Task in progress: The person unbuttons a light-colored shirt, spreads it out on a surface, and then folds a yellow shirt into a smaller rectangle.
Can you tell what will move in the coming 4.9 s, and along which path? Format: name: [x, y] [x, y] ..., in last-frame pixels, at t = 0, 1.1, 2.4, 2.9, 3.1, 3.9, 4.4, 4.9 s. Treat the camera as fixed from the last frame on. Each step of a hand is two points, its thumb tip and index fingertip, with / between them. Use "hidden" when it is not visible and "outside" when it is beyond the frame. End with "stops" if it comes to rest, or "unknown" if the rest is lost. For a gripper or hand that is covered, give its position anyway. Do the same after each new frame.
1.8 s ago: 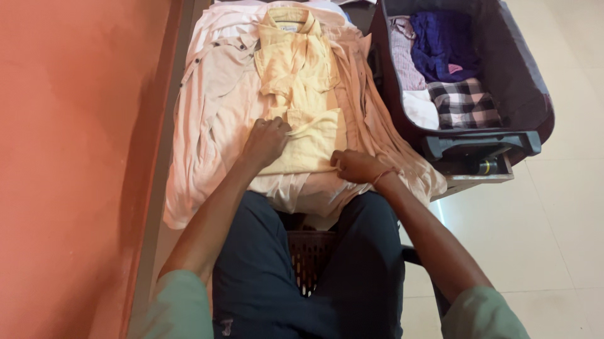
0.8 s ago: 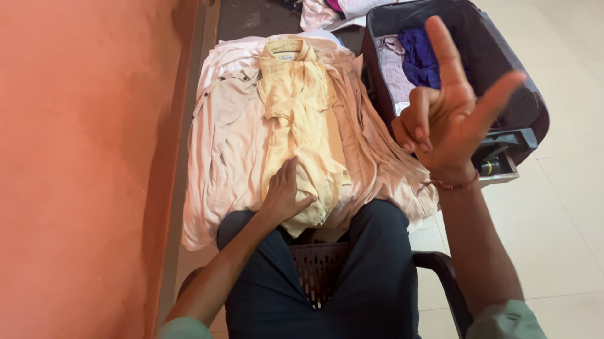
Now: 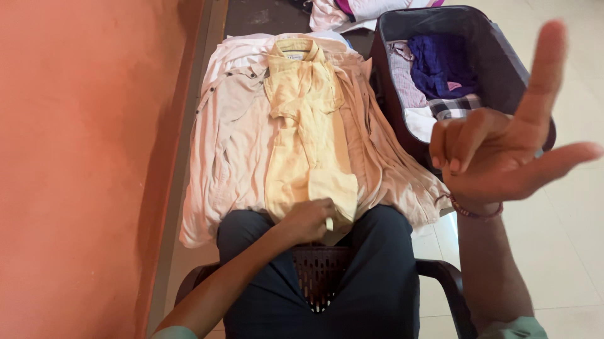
yellow short-sleeved shirt: [307, 137] [309, 136] [312, 130] [312, 131] [314, 135] [294, 125] [281, 113] [282, 119]
left hand: [320, 224]/[336, 221] [314, 211]/[309, 201] [299, 177]/[291, 184] [317, 174]/[312, 180] [317, 168]/[315, 177] [268, 167]/[262, 174] [256, 170]/[252, 179] [253, 170]/[247, 165]
right hand: outside/[548, 38] [339, 208]/[341, 193] [324, 140]/[326, 141] [286, 114]/[297, 97] [299, 84]/[305, 93] [266, 44]/[257, 46] [217, 83]/[210, 81] [236, 54]/[255, 32]

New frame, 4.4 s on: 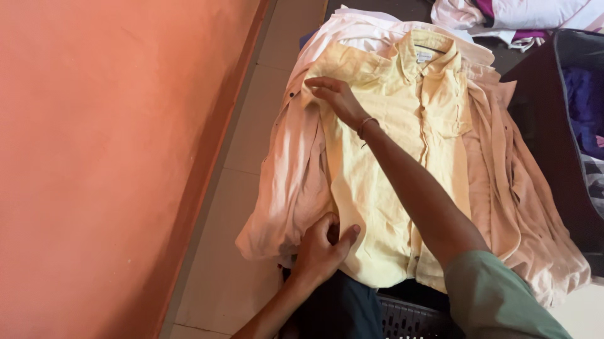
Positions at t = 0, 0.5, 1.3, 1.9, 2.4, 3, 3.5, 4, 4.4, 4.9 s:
yellow short-sleeved shirt: [401, 155] [395, 159] [393, 162] [400, 151] [398, 158] [398, 173] [405, 168] [392, 158] [392, 160] [387, 156]
left hand: [358, 229]/[344, 233] [356, 229]/[346, 217] [358, 225]/[341, 221] [360, 226]/[341, 224] [351, 230]/[348, 217] [346, 246]/[329, 235] [324, 251]/[328, 242] [317, 255]/[317, 253] [313, 265]/[322, 256] [302, 248]/[298, 267]
right hand: [318, 90]/[308, 83] [345, 53]/[375, 28] [315, 45]/[323, 42] [290, 53]/[292, 50] [313, 183]/[312, 165] [361, 284]/[353, 266] [358, 283]/[345, 255] [351, 267]/[342, 248] [356, 270]/[350, 258] [353, 270]/[348, 262]

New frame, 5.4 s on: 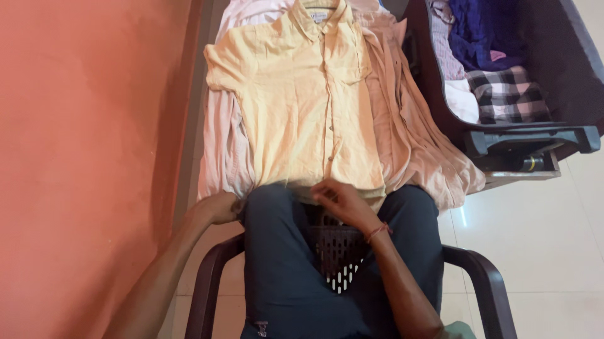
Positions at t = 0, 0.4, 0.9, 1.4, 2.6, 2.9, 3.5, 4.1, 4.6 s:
yellow short-sleeved shirt: [307, 99] [308, 96] [307, 105] [305, 109] [325, 104] stops
left hand: [236, 217]/[234, 212] [333, 176]/[322, 167] [357, 168]/[342, 147] [360, 158]/[360, 143] [393, 197]/[404, 179] [392, 197]/[405, 174] [393, 189]/[406, 178] [399, 188]/[414, 177] [388, 182]/[403, 173]
right hand: [314, 200]/[313, 191] [336, 167]/[344, 156] [357, 98]/[366, 88] [354, 57]/[368, 48] [407, 25]/[413, 9] [395, 44]/[400, 35] [389, 42]/[395, 32] [398, 27]/[401, 24] [395, 47]/[395, 45]

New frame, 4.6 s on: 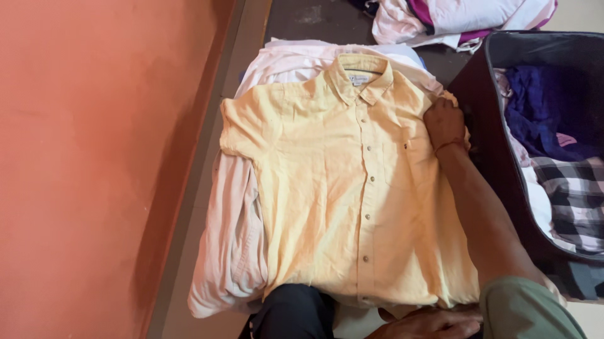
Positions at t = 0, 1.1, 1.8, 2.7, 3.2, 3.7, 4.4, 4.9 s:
yellow short-sleeved shirt: [361, 184] [360, 185] [361, 187] [367, 178] [362, 181] [361, 177] [370, 195] [367, 192]
left hand: [461, 334]/[479, 317] [479, 320]/[493, 320] [478, 325]/[483, 314] [467, 312]/[466, 301] [455, 305]/[458, 291] [449, 322]/[445, 316] [374, 261]/[363, 244] [374, 271]/[367, 252]
right hand: [439, 114]/[438, 112] [398, 165]/[430, 132] [398, 163]/[430, 134] [400, 211]/[426, 182] [431, 279]/[453, 281] [453, 281]/[463, 294] [411, 273]/[411, 257] [391, 262]/[396, 261]

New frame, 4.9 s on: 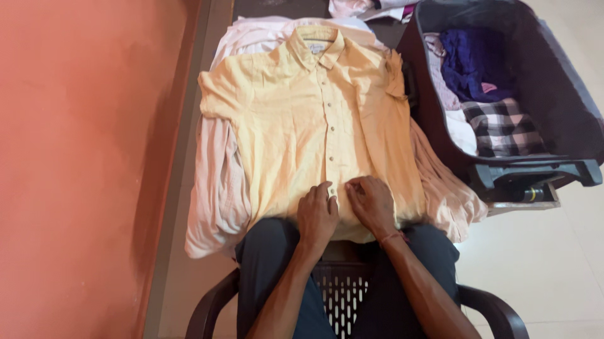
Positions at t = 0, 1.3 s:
left hand: [334, 197]/[329, 183] [332, 220]/[330, 215]

